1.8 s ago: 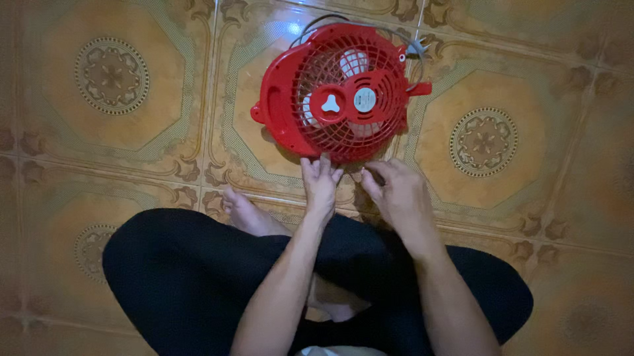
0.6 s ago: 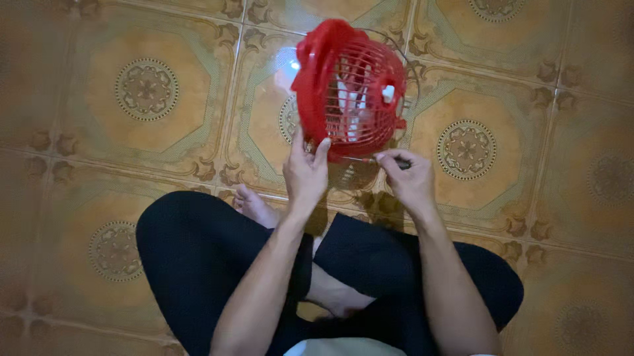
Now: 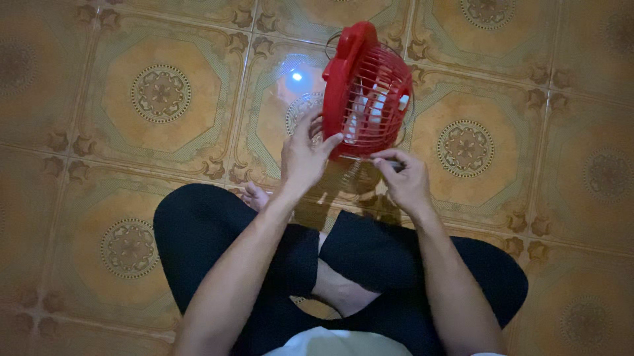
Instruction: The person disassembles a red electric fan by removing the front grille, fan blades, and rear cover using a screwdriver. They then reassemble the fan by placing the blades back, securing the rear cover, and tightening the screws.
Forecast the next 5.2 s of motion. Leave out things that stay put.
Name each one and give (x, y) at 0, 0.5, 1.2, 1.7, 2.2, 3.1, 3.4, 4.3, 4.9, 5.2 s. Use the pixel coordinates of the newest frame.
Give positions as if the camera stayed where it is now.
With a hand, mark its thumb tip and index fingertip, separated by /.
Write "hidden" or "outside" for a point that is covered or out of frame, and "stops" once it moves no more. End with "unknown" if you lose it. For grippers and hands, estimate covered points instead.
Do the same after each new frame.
red fan body with white blades: (369, 94) (356, 95) (362, 99) (360, 100) (359, 99) stops
red bird-face front grille cover: (339, 84) (318, 85) (326, 89) (322, 91) stops
right hand: (378, 160)/(374, 158) (382, 156)/(377, 154) (398, 142)/(391, 153) (383, 163)/(388, 157) (396, 148)/(388, 151) (390, 166)/(388, 158) (389, 147)/(382, 156) (382, 159)/(383, 155) (379, 159)/(388, 141) (379, 156)/(387, 142)

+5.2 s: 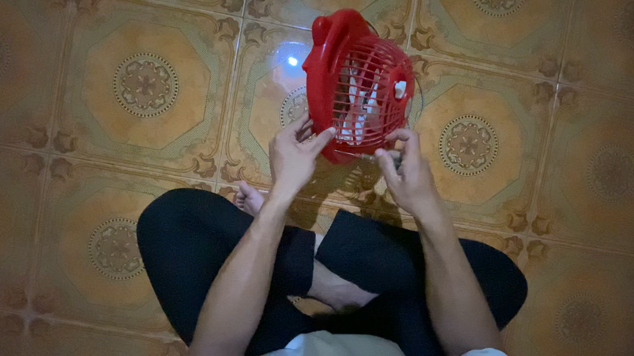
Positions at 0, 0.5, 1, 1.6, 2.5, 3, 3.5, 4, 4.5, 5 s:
right hand: (380, 152)/(388, 138) (379, 155)/(390, 143) (377, 156)/(389, 137) (375, 155)/(386, 139) (381, 147)/(380, 140) (377, 155)/(385, 145) (377, 157)/(379, 146) (370, 158)/(376, 151) (382, 147)/(381, 144) (378, 155)/(388, 144)

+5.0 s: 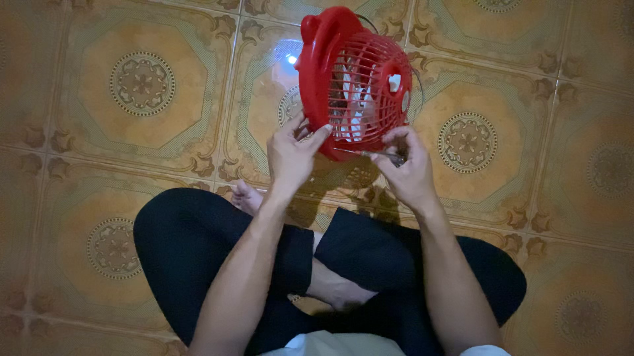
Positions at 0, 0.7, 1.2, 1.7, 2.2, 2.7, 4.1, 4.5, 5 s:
red fan body with white blades: (356, 85) (355, 85) (356, 84) (355, 86) (355, 86) (355, 87) (353, 86) (349, 85) (342, 82)
red bird-face front grille cover: (311, 78) (311, 78) (310, 77) (310, 79) (310, 79) (309, 80) (308, 80) (299, 78) (285, 69)
small brown-handled screwdriver: (371, 154) (370, 152) (373, 153) (371, 154) (370, 155) (371, 158) (371, 157) (393, 149) (430, 131)
left hand: (327, 128)/(315, 104) (326, 128)/(313, 105) (327, 127)/(317, 107) (327, 128)/(313, 105) (326, 129)/(313, 106) (326, 129)/(314, 107) (324, 129)/(308, 108) (319, 124)/(312, 107) (311, 125)/(306, 107)
right hand: (376, 155)/(386, 143) (382, 149)/(383, 141) (373, 156)/(383, 142) (383, 143)/(383, 141) (375, 152)/(381, 148) (367, 163)/(378, 151) (365, 159)/(364, 147) (402, 159)/(392, 143) (429, 132)/(434, 128)

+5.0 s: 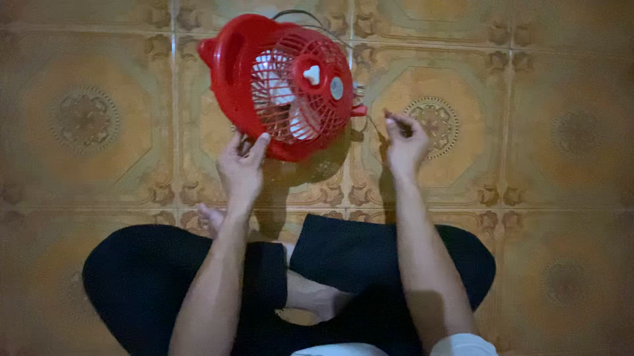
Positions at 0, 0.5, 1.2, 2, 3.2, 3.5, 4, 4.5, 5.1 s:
red fan body with white blades: (287, 89) (287, 85) (296, 86) (299, 78) (290, 97) (290, 98) (288, 97) (285, 94) (282, 93)
red bird-face front grille cover: (226, 87) (222, 81) (244, 83) (274, 75) (279, 91) (282, 93) (281, 93) (278, 91) (276, 91)
small brown-handled screwdriver: (390, 121) (384, 124) (378, 126) stops
left hand: (265, 137)/(257, 120) (265, 133)/(261, 123) (279, 135)/(269, 122) (284, 134)/(257, 109) (315, 158)/(314, 122) (319, 162)/(323, 130) (318, 161)/(319, 130) (318, 155)/(312, 123) (316, 155)/(309, 125)
right hand: (390, 122)/(394, 117) (381, 124)/(394, 122) (288, 178)/(295, 151) (296, 164)/(291, 153) (328, 139)/(317, 130) (335, 143)/(320, 133) (331, 144)/(321, 132) (325, 146)/(324, 141) (331, 138)/(323, 134)

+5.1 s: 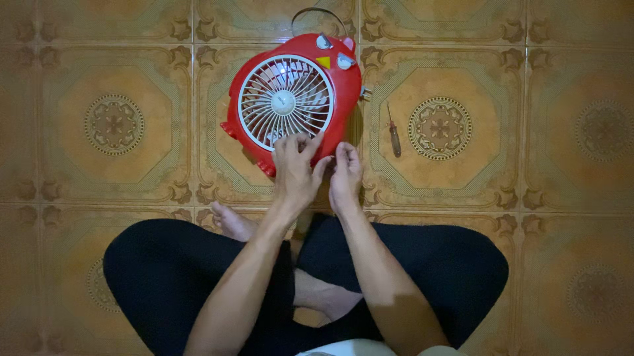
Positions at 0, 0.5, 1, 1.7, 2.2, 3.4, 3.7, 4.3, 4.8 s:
red fan body with white blades: (295, 103) (297, 116) (299, 122) (302, 127) (302, 127) (304, 147) stops
red bird-face front grille cover: (289, 101) (298, 116) (305, 126) (308, 133) (309, 132) (309, 124) (310, 125) (317, 111) (390, 95)
left hand: (328, 162)/(321, 133) (259, 125)/(246, 111) (255, 133)/(241, 134) (267, 137)/(245, 140) (268, 137)/(247, 141) (255, 128)/(247, 129) (259, 129)/(249, 128) (270, 126)/(251, 115) (372, 165)/(352, 141)
right hand: (344, 146)/(337, 141) (368, 141)/(366, 130) (342, 138)/(361, 120) (353, 134)/(368, 124) (353, 135)/(367, 124) (358, 127)/(370, 114) (358, 127)/(371, 113) (346, 140)/(361, 116) (390, 153)/(394, 123)

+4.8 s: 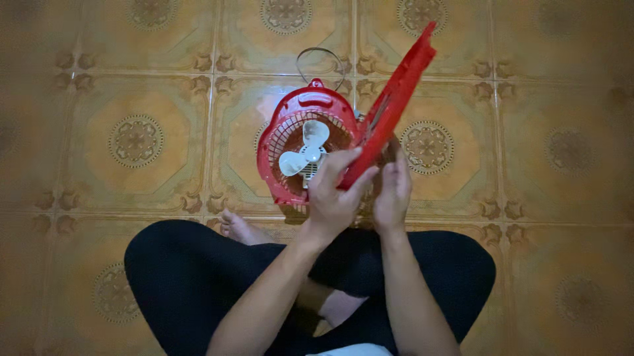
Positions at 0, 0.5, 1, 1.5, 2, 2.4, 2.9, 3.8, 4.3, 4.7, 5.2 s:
red bird-face front grille cover: (388, 111) (422, 149) (432, 166) (473, 179) (467, 164) (463, 183) (469, 197) (468, 193) stops
left hand: (374, 172)/(356, 149) (419, 226)/(420, 212) (434, 248)/(424, 208) (448, 244)/(455, 203) (454, 207)/(451, 185) (438, 197)/(436, 181) (432, 205)/(419, 173) (458, 213)/(473, 199) (463, 214)/(455, 201) (456, 212)/(468, 197) (460, 216)/(460, 190)
right hand: (389, 163)/(391, 138) (434, 176)/(406, 159) (422, 184)/(404, 168) (444, 189)/(435, 173) (474, 186)/(485, 177) (472, 195)/(484, 189) (460, 203)/(476, 199) (455, 224)/(477, 209) (454, 223)/(475, 210) (451, 221)/(473, 210) (445, 222)/(470, 210)

